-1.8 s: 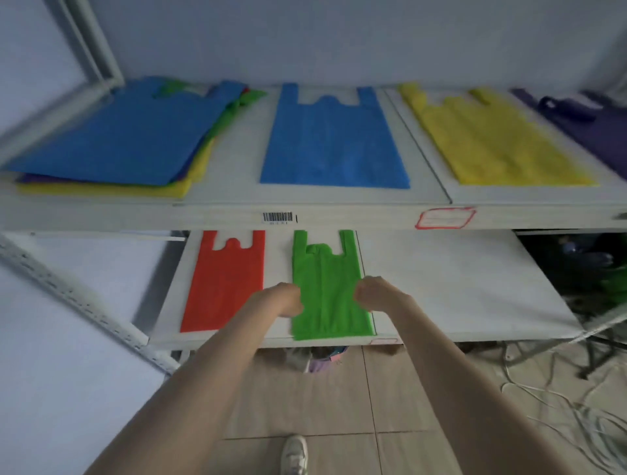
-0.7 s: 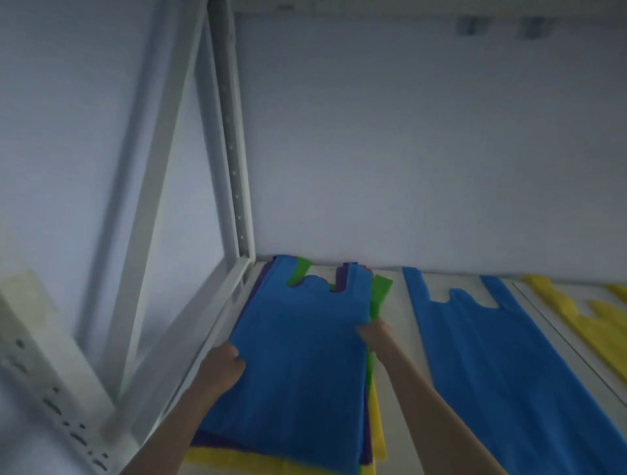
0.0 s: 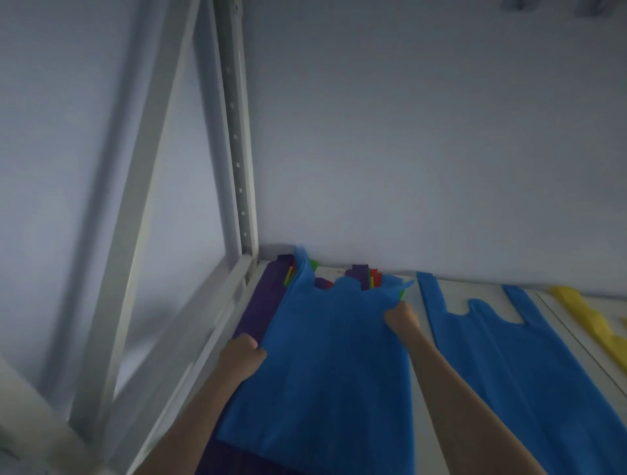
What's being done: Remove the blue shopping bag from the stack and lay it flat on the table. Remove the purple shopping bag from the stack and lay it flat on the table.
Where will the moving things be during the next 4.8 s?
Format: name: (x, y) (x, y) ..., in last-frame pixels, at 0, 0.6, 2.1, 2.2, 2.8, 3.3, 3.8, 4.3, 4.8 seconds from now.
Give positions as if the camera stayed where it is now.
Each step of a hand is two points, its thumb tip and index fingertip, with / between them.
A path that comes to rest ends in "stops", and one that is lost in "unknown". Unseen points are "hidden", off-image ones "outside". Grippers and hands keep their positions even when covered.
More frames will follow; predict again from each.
blue shopping bag: (328, 370) (336, 380) (533, 408) stops
purple shopping bag: (257, 318) (257, 318) (257, 318) (257, 318) (257, 318) (257, 318) (301, 371) (300, 376) (297, 377)
left hand: (256, 350)/(249, 351) (270, 360)/(267, 367) (457, 401)/(473, 409) (457, 402)/(472, 410) (439, 373)/(426, 375) (312, 339)/(303, 332) (253, 357)/(247, 344) (252, 357)/(248, 343) (245, 356)/(242, 345)
right hand: (391, 315)/(391, 311) (391, 342)/(395, 338) (575, 374)/(578, 373) (575, 374)/(576, 372) (596, 366)/(590, 352) (438, 321)/(424, 313) (357, 334)/(371, 321) (354, 339)/(358, 321) (352, 329)/(365, 315)

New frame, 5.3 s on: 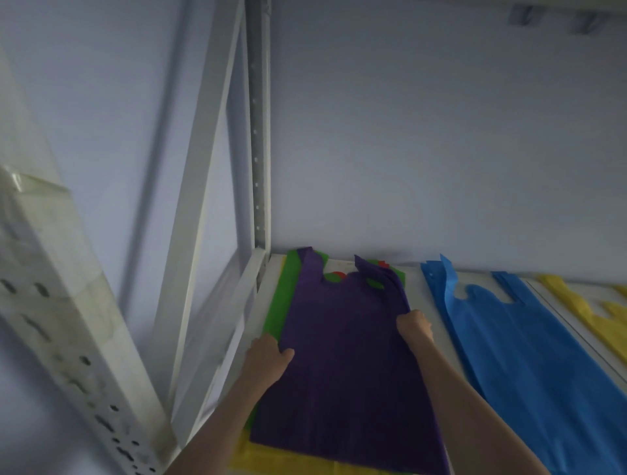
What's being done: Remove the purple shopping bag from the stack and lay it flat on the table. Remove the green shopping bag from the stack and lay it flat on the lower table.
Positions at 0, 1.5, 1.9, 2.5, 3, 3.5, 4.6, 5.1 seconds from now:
purple shopping bag: (345, 362) (567, 312) outside outside outside outside outside outside
left hand: (291, 347)/(276, 350) (557, 255)/(542, 258) outside outside outside outside (572, 354)/(573, 359) (409, 352)/(394, 348)
right hand: (406, 324)/(412, 322) outside outside outside outside outside outside/(624, 324) (515, 326)/(527, 335)

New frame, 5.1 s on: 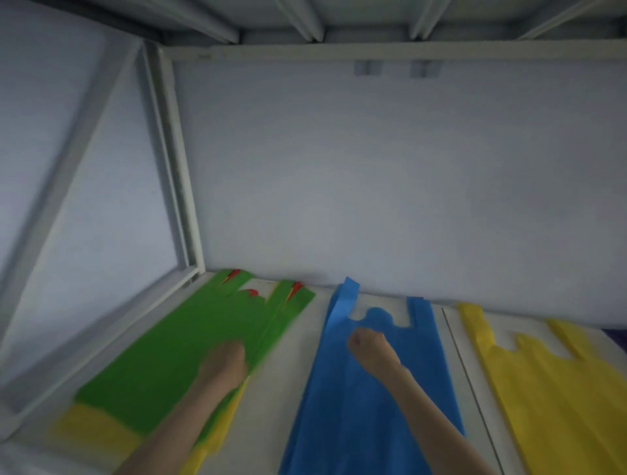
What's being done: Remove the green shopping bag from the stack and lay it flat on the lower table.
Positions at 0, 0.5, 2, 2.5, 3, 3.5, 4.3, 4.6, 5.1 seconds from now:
green shopping bag: (191, 353) (206, 356) (210, 375) (219, 376) (219, 379) (219, 382) (213, 392) outside outside
left hand: (240, 356)/(237, 353) (148, 350)/(143, 360) (154, 352)/(150, 345) (159, 352)/(152, 349) (159, 354)/(145, 354) (161, 344)/(164, 344) (153, 350)/(159, 345) (175, 438)/(182, 424) outside
right hand: (361, 343)/(359, 351) (265, 344)/(265, 346) (263, 331)/(255, 335) (279, 341)/(282, 345) (283, 341)/(279, 345) (280, 338)/(270, 347) (304, 342)/(293, 353) (364, 421)/(355, 444) outside

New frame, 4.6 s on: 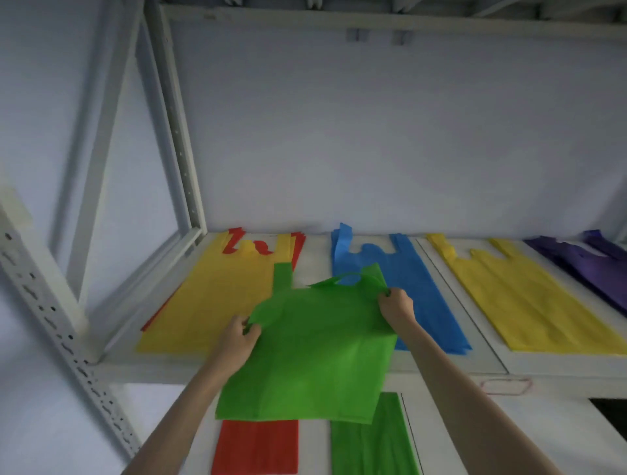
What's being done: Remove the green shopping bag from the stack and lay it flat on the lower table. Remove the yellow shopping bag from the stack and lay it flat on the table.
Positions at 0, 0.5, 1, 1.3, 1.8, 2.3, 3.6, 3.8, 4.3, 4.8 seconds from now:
green shopping bag: (313, 353) outside outside (373, 426) (373, 435) (374, 433) (371, 428) (371, 428) hidden hidden
yellow shopping bag: (220, 294) (220, 294) (220, 294) (220, 294) (220, 294) (220, 294) (220, 294) (220, 294) (247, 313) (244, 318)
left hand: (261, 322)/(256, 319) outside (345, 464)/(345, 461) (339, 421)/(336, 420) (341, 422)/(340, 429) (339, 424)/(326, 413) (278, 329)/(278, 350) (205, 312)/(189, 310) (183, 306)/(169, 314) (187, 314)/(182, 306)
right hand: (387, 296)/(387, 305) (477, 447)/(469, 455) (438, 430)/(437, 440) (403, 388)/(405, 391) (398, 397)/(400, 392) (405, 402)/(402, 386) (369, 314)/(371, 331) (318, 289)/(316, 296) (282, 276)/(286, 277) (278, 270)/(280, 260)

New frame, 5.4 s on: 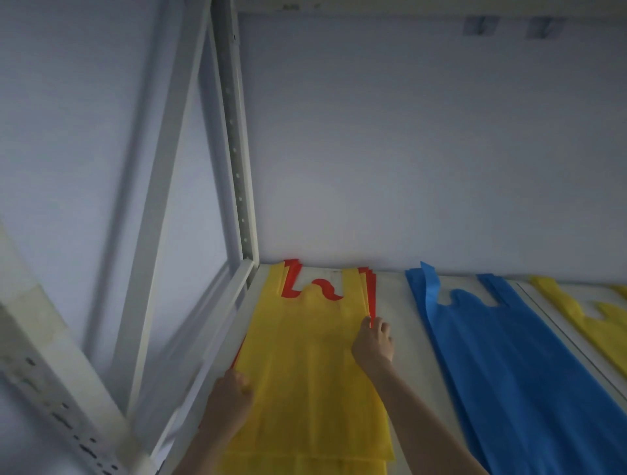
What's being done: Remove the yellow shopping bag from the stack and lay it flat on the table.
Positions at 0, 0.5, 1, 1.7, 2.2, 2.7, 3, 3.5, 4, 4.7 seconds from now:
yellow shopping bag: (309, 370) (309, 372) (311, 374) (320, 392) (325, 392) (325, 392) (325, 391) (347, 366) (467, 321) outside
left hand: (248, 386)/(246, 380) (244, 385)/(234, 373) (247, 388)/(236, 386) (253, 392)/(240, 392) (257, 391)/(247, 389) (254, 388)/(252, 390) (260, 386)/(254, 373) (286, 350)/(290, 351) (441, 302)/(443, 299) outside
right hand: (365, 334)/(371, 312) (362, 336)/(369, 324) (366, 331)/(372, 323) (377, 333)/(383, 326) (381, 335)/(382, 337) (385, 337)/(387, 335) (385, 339)/(388, 339) (419, 305)/(411, 304) (566, 252)/(553, 250) outside

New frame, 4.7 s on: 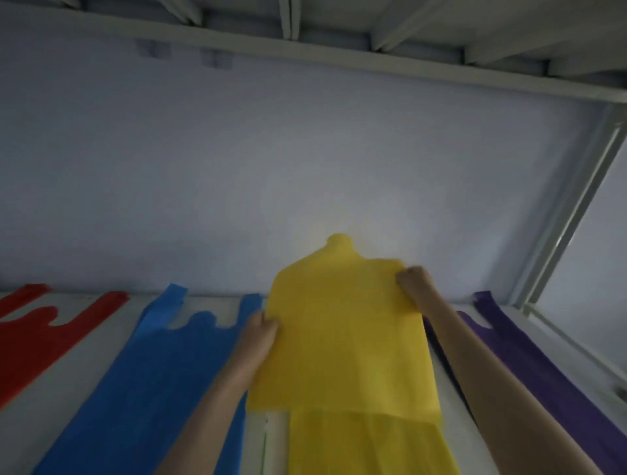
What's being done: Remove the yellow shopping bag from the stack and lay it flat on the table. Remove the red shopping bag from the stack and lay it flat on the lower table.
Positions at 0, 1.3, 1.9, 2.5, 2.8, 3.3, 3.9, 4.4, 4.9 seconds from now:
yellow shopping bag: (345, 333) (341, 410) (359, 332) stops
red shopping bag: (34, 343) (34, 343) (34, 343) (34, 343) (34, 343) (35, 416) (41, 426) (28, 452) outside
left hand: (277, 320)/(283, 318) (290, 401)/(279, 393) (112, 382)/(109, 373) outside outside outside outside outside outside
right hand: (389, 280)/(396, 282) (412, 356)/(410, 346) (264, 325)/(258, 325) (91, 368)/(69, 376) (41, 394)/(60, 381) (18, 367)/(4, 368) (31, 370)/(60, 363) (11, 404)/(45, 385) outside

